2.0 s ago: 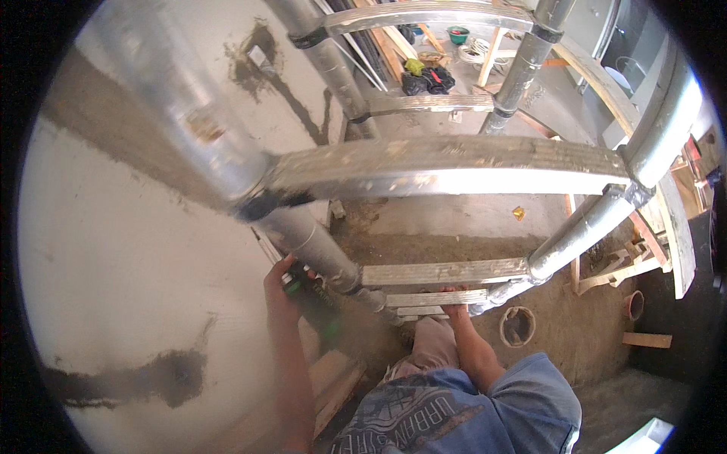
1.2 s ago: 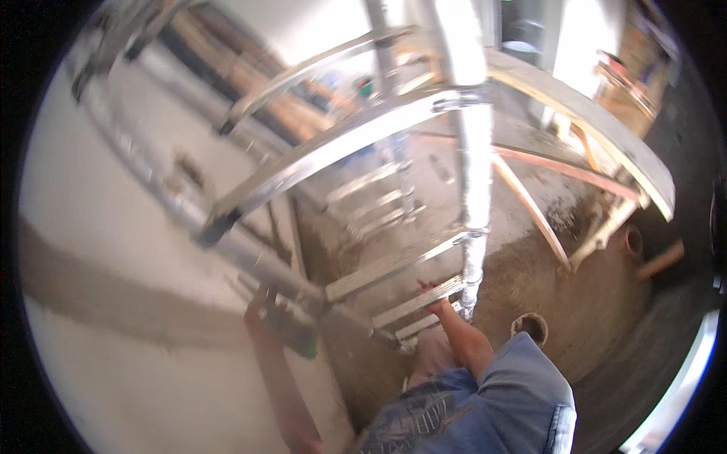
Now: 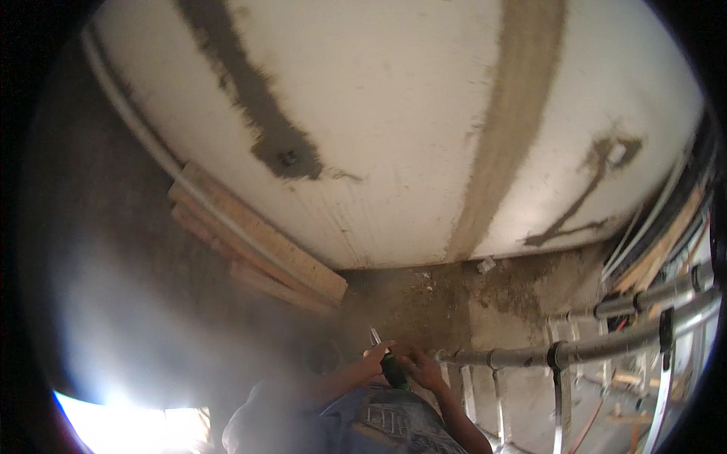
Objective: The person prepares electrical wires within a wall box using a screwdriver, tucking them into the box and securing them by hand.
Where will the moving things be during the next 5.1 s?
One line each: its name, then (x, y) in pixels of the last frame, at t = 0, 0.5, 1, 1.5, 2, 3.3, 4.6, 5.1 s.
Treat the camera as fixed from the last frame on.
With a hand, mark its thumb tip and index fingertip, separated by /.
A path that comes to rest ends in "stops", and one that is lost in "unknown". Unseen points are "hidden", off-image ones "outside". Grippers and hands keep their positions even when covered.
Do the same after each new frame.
green and black screwdriver: (387, 362) (360, 385) (358, 396) (360, 401) (357, 410) (375, 407) outside (334, 436)
green-handled pliers: (377, 358) (347, 391) (296, 449) (213, 437) hidden outside hidden hidden
left hand: (393, 355)/(394, 360) (345, 383)/(353, 382) (284, 447)/(290, 442) (220, 434)/(214, 437) (214, 427)/(204, 428) unknown
right hand: (409, 374)/(411, 360) (358, 390)/(355, 383) (348, 394)/(349, 393) (352, 402)/(357, 400) (341, 407)/(349, 400) (367, 405)/(371, 405) (273, 432)/(288, 444) (331, 421)/(328, 430)

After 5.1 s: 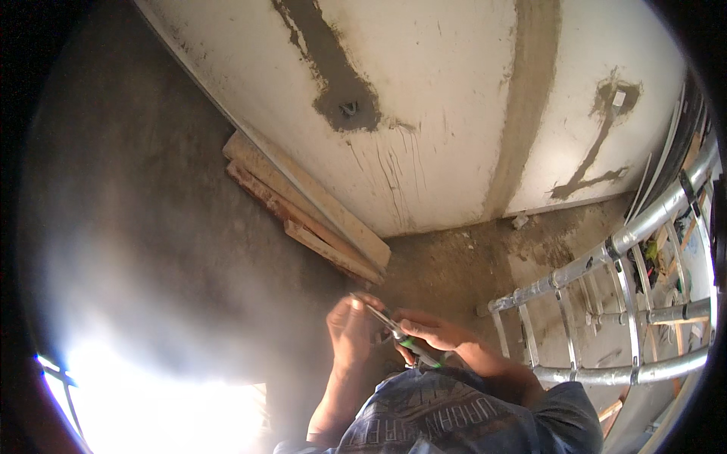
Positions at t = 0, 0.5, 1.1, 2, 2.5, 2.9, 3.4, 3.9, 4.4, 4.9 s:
green and black screwdriver: (407, 342) (424, 292) (416, 216) (416, 182) (418, 185) (415, 188) (423, 201) (423, 199) (431, 206) (425, 205)
bunch of electrical wires: (350, 110) (350, 110) (350, 110) (353, 117) (354, 125) (353, 118) (356, 124) (352, 119) (350, 111) (354, 123)
left hand: (355, 300)/(369, 302) (381, 252)/(392, 256) (356, 148)/(358, 148) (353, 120)/(353, 122) (348, 133)/(358, 134) (350, 119)/(360, 117) (349, 125)/(365, 129) (341, 123)/(339, 132) (334, 128)/(342, 139) (355, 135)/(357, 128)
right hand: (403, 322)/(399, 340) (433, 303)/(428, 308) (415, 223)/(417, 226) (413, 189)/(415, 195) (415, 191)/(417, 196) (411, 193)/(415, 199) (420, 206)/(423, 212) (418, 204)/(421, 209) (427, 211)/(430, 216) (420, 209)/(423, 214)

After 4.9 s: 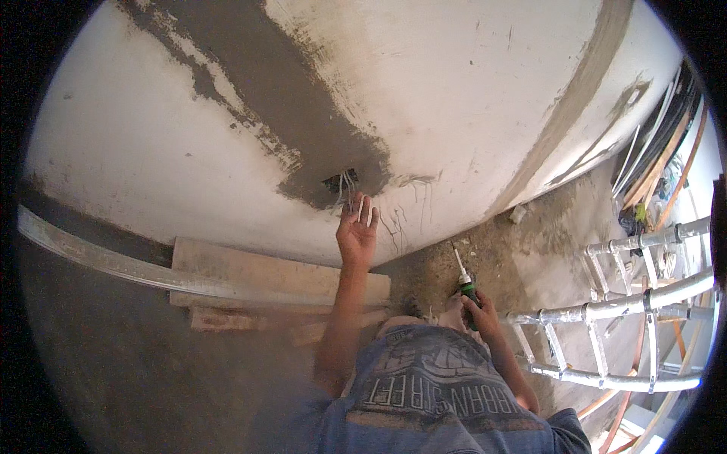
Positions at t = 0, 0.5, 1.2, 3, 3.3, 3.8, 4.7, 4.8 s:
green and black screwdriver: (467, 287) (468, 294) (476, 298) (476, 284) (461, 284) (458, 275) (376, 217) (382, 239)
bunch of electrical wires: (344, 188) (346, 189) (347, 189) (330, 189) (335, 184) (328, 188) stops
left hand: (354, 213)/(350, 195) (346, 189)/(354, 185) (351, 220)/(363, 218) (347, 201)/(353, 201) (364, 199)/(345, 183) (371, 216)/(349, 186) (387, 311)/(383, 305) (387, 317)/(382, 312)
right hand: (464, 298)/(465, 296) (465, 307)/(466, 303) (472, 309)/(474, 307) (472, 294)/(473, 295) (459, 296)/(461, 294) (455, 286)/(458, 288) (387, 223)/(371, 222) (390, 237)/(373, 241)

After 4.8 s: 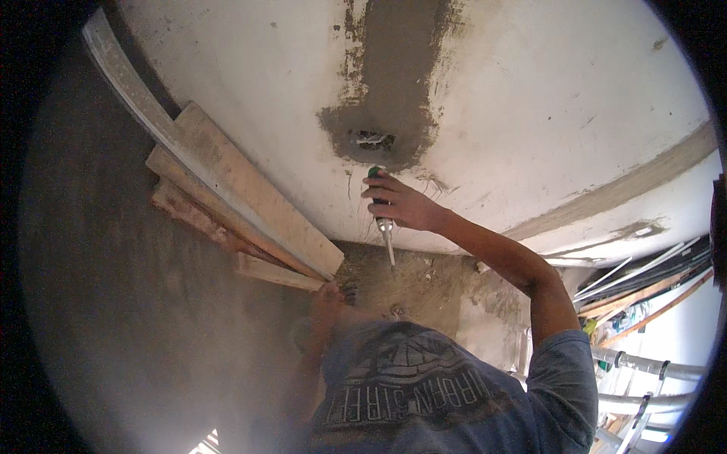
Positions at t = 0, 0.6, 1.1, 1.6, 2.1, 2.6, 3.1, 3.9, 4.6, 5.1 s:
green and black screwdriver: (382, 213) (387, 192) (380, 192) (438, 293) (467, 323) (466, 328) (474, 318) (460, 305) (403, 305) (405, 335)
left hand: (339, 288)/(336, 281) (356, 291)/(359, 296) (358, 288)/(356, 288) (385, 164)/(377, 148) (348, 145)/(351, 140) (341, 146)/(347, 145) (329, 132)/(341, 131) (365, 157)/(352, 139) (349, 313)/(345, 309) (395, 322)/(390, 304)
right hand: (389, 216)/(374, 210) (397, 198)/(382, 192) (390, 191)/(376, 185) (433, 295)/(436, 283) (459, 325)/(462, 318) (459, 329)/(461, 324) (467, 322)/(470, 315) (456, 316)/(463, 297) (399, 310)/(398, 294) (412, 349)/(400, 332)

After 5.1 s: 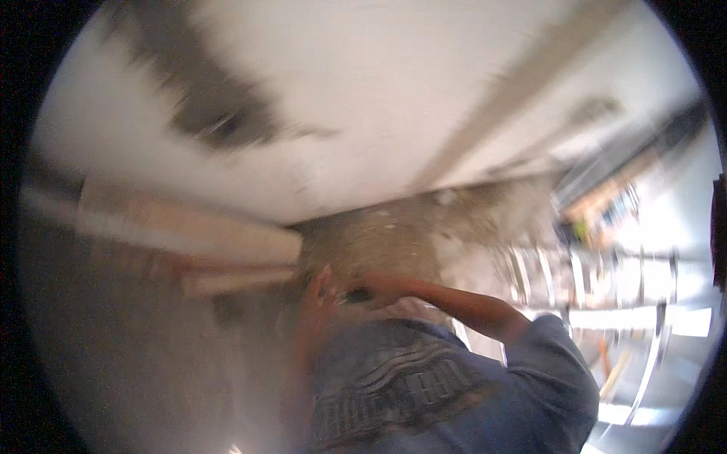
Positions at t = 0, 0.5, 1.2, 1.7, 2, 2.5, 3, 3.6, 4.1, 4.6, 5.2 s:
left hand: (334, 286)/(327, 269) (374, 265)/(371, 256) (422, 212)/(415, 212) (475, 175)/(468, 174) (515, 175)/(509, 175) (567, 189)/(562, 189) (596, 219)/(593, 219) (610, 242)/(606, 243) (632, 265)/(629, 264) (639, 290)/(637, 289) (651, 288)/(650, 286)
right hand: (364, 309)/(347, 295) (446, 263)/(444, 259) (471, 250)/(469, 253) (525, 213)/(521, 214) (546, 224)/(544, 228) (559, 266)/(555, 268) (590, 286)/(587, 287) (621, 287)/(619, 287) (638, 302)/(637, 302) (669, 288)/(666, 285) (670, 285)/(667, 284)

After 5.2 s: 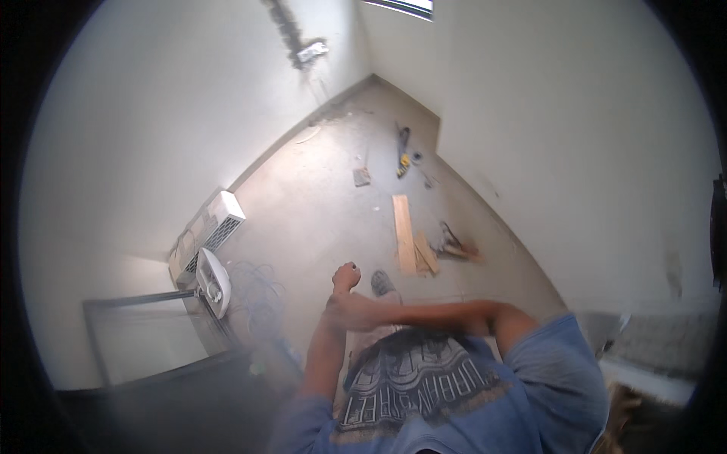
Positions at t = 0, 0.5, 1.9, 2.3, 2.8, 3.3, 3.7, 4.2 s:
left hand: (355, 266)/(352, 265) (312, 177)/(312, 179) (355, 78)/(359, 76) (351, 86)/(354, 86) (348, 97)/(350, 97) (336, 105)/(338, 105) (325, 124)/(327, 124) (307, 163)/(302, 167)
right hand: (325, 319)/(328, 317) (293, 188)/(272, 177) (286, 59)/(291, 66) (285, 57)/(287, 66) (284, 59)/(283, 65) (288, 64)/(288, 71) (291, 71)/(284, 74) (359, 166)/(361, 166)

